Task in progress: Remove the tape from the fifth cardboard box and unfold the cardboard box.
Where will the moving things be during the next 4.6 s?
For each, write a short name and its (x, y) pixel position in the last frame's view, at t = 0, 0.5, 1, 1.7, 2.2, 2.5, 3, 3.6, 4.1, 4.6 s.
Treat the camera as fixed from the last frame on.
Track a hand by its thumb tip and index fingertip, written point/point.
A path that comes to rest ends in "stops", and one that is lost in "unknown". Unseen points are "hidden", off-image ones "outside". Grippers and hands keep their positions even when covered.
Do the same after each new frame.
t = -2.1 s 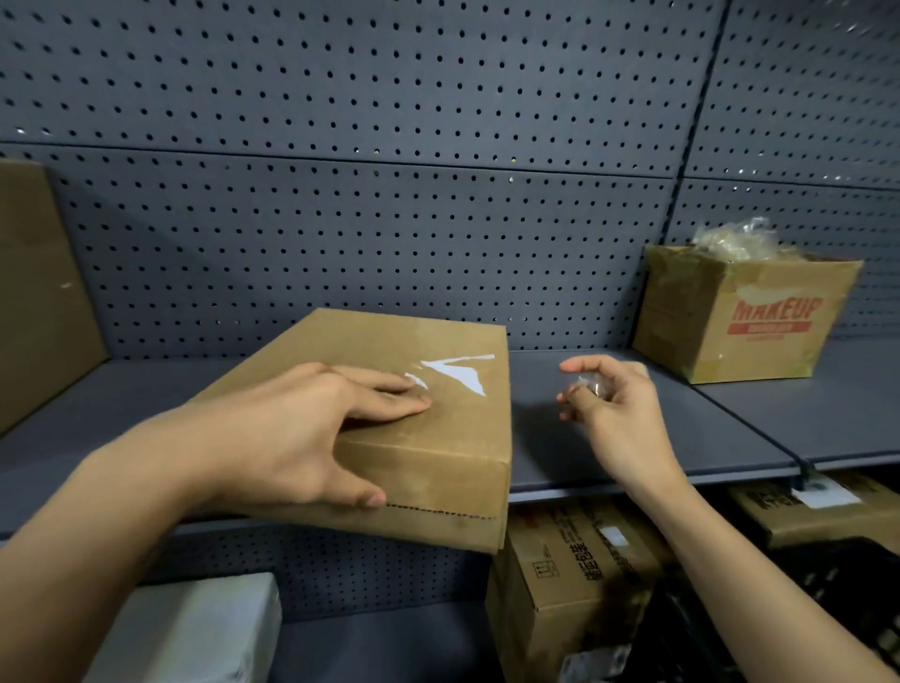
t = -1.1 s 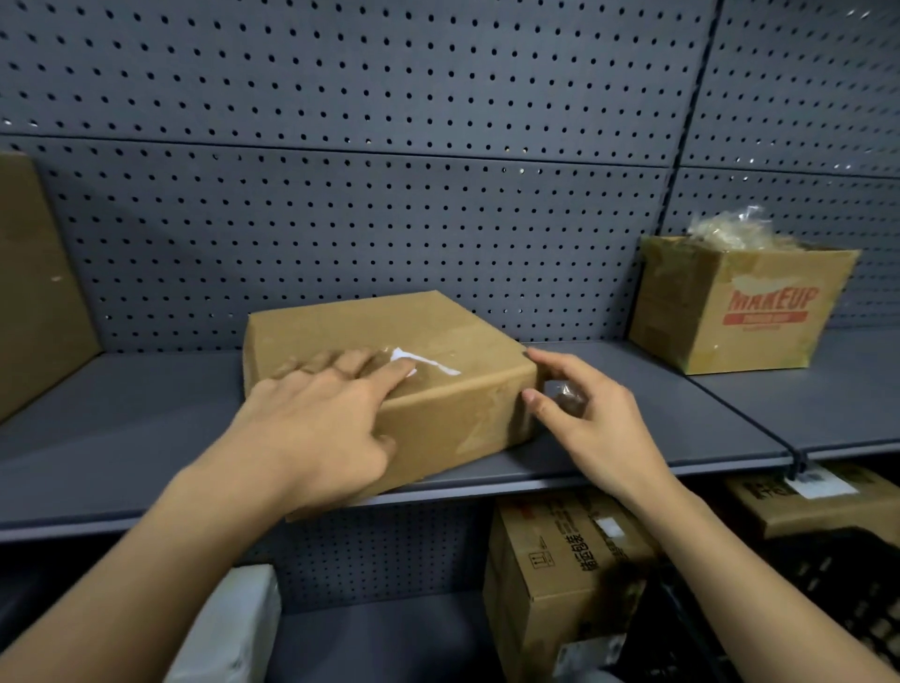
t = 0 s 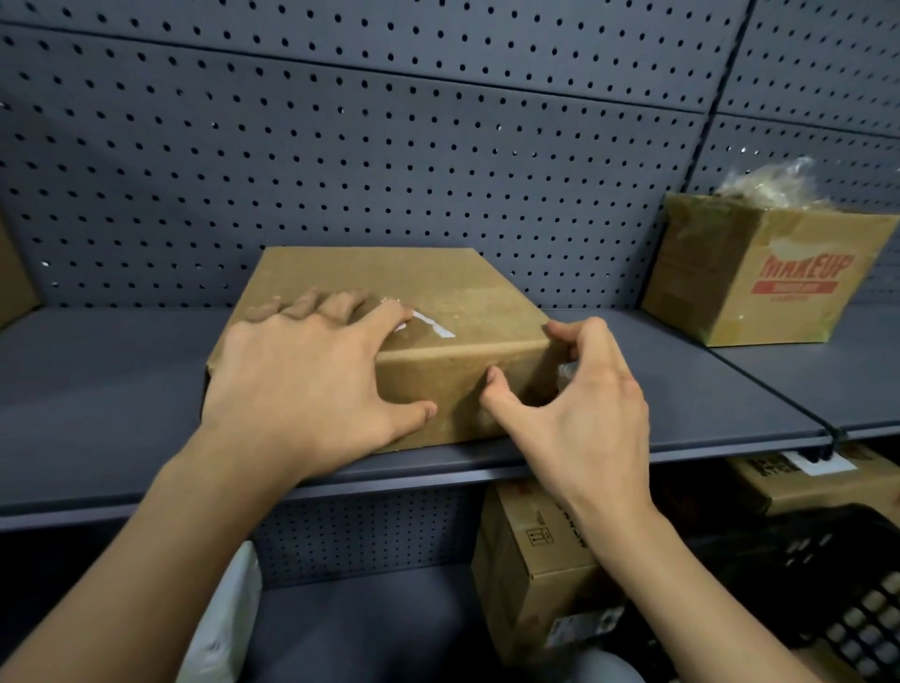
flat cardboard box with torn white label: (391, 342) (389, 343) (390, 344) (388, 345) (383, 345) (388, 346) (391, 344) (384, 346) (377, 344) (295, 338)
crumpled clear packing tape: (565, 375) (559, 378) (556, 382) (545, 399) (540, 399) (583, 393) (610, 375) (588, 387) (571, 385) (505, 392)
left hand: (454, 386)/(422, 275) (454, 384)/(422, 277) (452, 384)/(422, 278) (451, 383)/(414, 279) (448, 383)/(411, 281) (451, 382)/(416, 283) (447, 385)/(411, 287) (432, 392)/(399, 307) (438, 376)/(387, 319) (526, 338)/(489, 313)
right hand: (485, 375)/(543, 340) (476, 377)/(539, 340) (494, 372)/(537, 343) (491, 374)/(507, 383) (513, 377)/(517, 396) (565, 381)/(574, 399) (608, 354)/(609, 360) (603, 354)/(580, 325) (591, 296)/(565, 365) (500, 362)/(476, 357)

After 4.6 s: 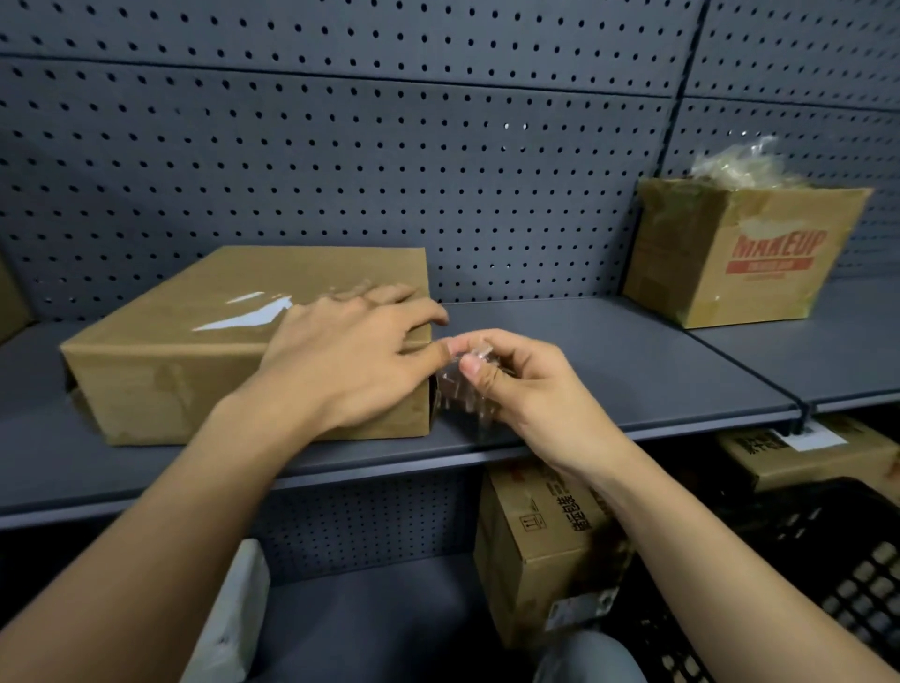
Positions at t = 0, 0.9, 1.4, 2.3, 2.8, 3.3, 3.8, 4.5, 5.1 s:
flat cardboard box with torn white label: (260, 341) (260, 356) (259, 356) (264, 360) (259, 356) (258, 356) (273, 362) (304, 340) (306, 336)
crumpled clear packing tape: (468, 383) (502, 362) (475, 351) (568, 354) (525, 286) (473, 312) (489, 314) (504, 354) (556, 335)
left hand: (478, 330)/(454, 308) (411, 394)/(435, 296) (429, 293)/(419, 279) (411, 334)/(420, 303) (374, 348)/(401, 321) (374, 349)/(403, 319) (397, 373)/(385, 318) (380, 357)/(368, 311) (416, 322)/(396, 296)
right hand: (462, 355)/(440, 350) (522, 315)/(521, 338) (455, 375)/(461, 298) (560, 325)/(563, 342) (495, 271)/(519, 274) (442, 289)/(453, 294) (471, 322)/(460, 311) (501, 357)/(487, 364) (526, 307)/(543, 344)

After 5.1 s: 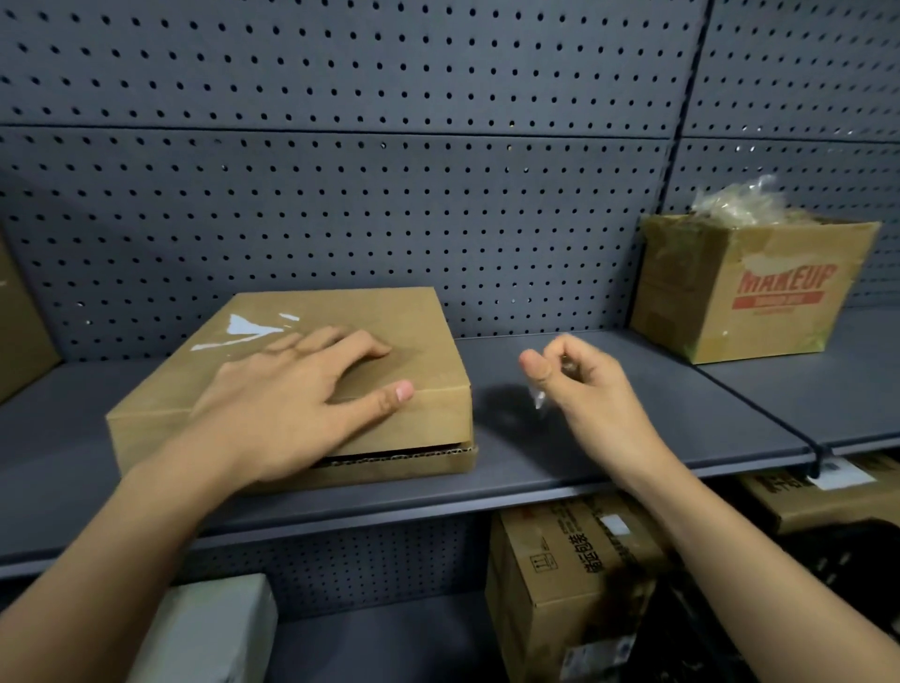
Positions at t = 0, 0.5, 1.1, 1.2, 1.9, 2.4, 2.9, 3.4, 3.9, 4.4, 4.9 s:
flat cardboard box with torn white label: (307, 387) (308, 381) (374, 365) (384, 365) (387, 366) (388, 358) (401, 363) (383, 373) (382, 383) (382, 377) (385, 366)
crumpled clear packing tape: (554, 380) (555, 359) (697, 201) (737, 154) (714, 198) (706, 205) hidden hidden hidden hidden hidden
left hand: (411, 376)/(396, 343) (417, 378)/(401, 334) (523, 359)/(498, 311) (533, 351)/(506, 306) (528, 326)/(508, 313) (528, 325)/(509, 311) (489, 361)/(459, 324) (378, 456)/(371, 346) (369, 471)/(359, 356) (342, 363)/(311, 329) (314, 406)/(217, 322)
right hand: (523, 354)/(542, 388) (527, 349)/(517, 363) (711, 189)/(707, 148) (727, 159)/(756, 116) (703, 194)/(713, 192) (705, 203)/(718, 221) (594, 259)/(585, 227) (476, 433)/(451, 360) (476, 432)/(467, 362) (474, 331)/(499, 347) (487, 403)/(531, 329)

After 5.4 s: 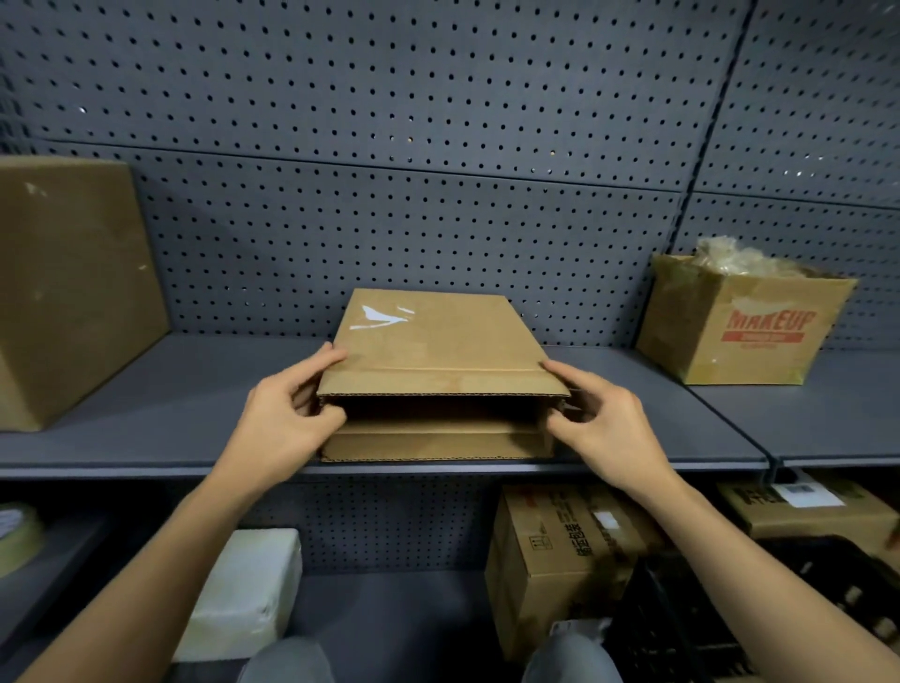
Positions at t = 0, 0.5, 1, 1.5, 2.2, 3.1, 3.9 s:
flat cardboard box with torn white label: (439, 369) (437, 365) (438, 367) (444, 340) (447, 275) (444, 339) (434, 387)
left hand: (335, 412)/(350, 347) (326, 399)/(349, 349) (363, 310)/(371, 340) (359, 301)/(364, 287) (340, 318)/(326, 246) (330, 317)/(333, 320) (371, 447)/(335, 333)
right hand: (547, 413)/(540, 358) (562, 402)/(542, 362) (522, 310)/(535, 333) (528, 300)/(523, 299) (538, 324)/(552, 268) (555, 315)/(556, 295) (511, 440)/(522, 362)

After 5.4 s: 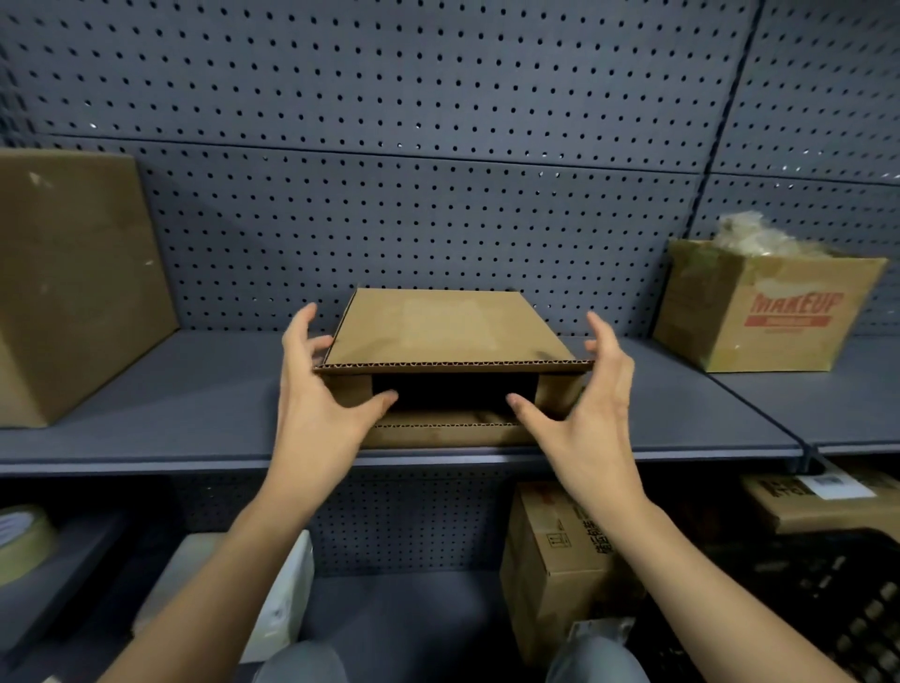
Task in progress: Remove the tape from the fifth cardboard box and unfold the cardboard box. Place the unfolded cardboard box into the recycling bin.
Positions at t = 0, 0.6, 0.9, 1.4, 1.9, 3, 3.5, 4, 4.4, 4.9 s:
flat cardboard box with torn white label: (450, 363) (449, 378) (459, 375) (483, 373) (493, 389) (490, 394) (596, 397) outside outside outside
left hand: (396, 393)/(320, 306) (335, 428)/(363, 345) (317, 428)/(378, 352) (380, 351)/(395, 340) (448, 382)/(426, 343) (443, 373)/(397, 356) (511, 387)/(455, 310) (890, 550)/(812, 423) outside outside/(897, 627)
right hand: (514, 396)/(588, 314) (564, 420)/(570, 338) (612, 427)/(580, 373) (574, 319)/(559, 297) (520, 379)/(515, 349) (547, 358)/(583, 347) (672, 365)/(724, 306) outside outside outside

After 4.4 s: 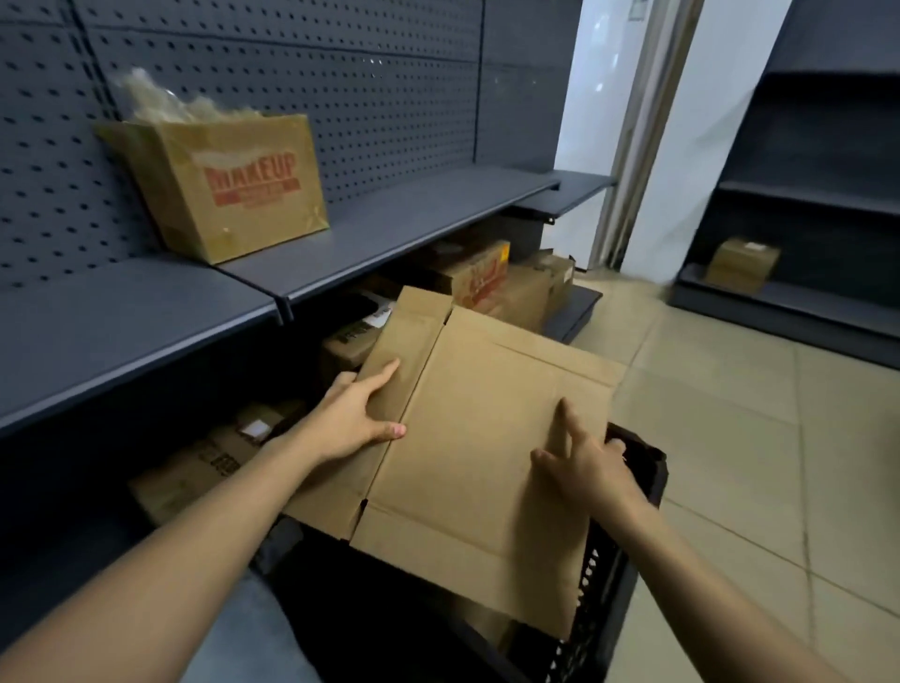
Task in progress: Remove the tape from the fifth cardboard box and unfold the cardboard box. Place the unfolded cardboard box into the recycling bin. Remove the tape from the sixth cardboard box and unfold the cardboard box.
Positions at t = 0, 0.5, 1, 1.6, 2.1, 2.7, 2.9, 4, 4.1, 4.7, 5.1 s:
flat cardboard box with torn white label: (464, 451) (455, 472) (442, 506) (453, 514) (453, 522) (440, 501) (440, 501) hidden hidden hidden hidden
left hand: (406, 428)/(391, 357) (409, 450)/(411, 391) (403, 485)/(416, 425) (405, 508)/(432, 453) (408, 527)/(431, 461) (429, 432)/(431, 407) (408, 377)/(407, 354) unknown
right hand: (536, 445)/(569, 396) (516, 485)/(546, 445) (503, 543)/(522, 498) (466, 548)/(503, 508) (483, 558)/(507, 518) (470, 442)/(488, 434) (439, 373)/(455, 366) unknown

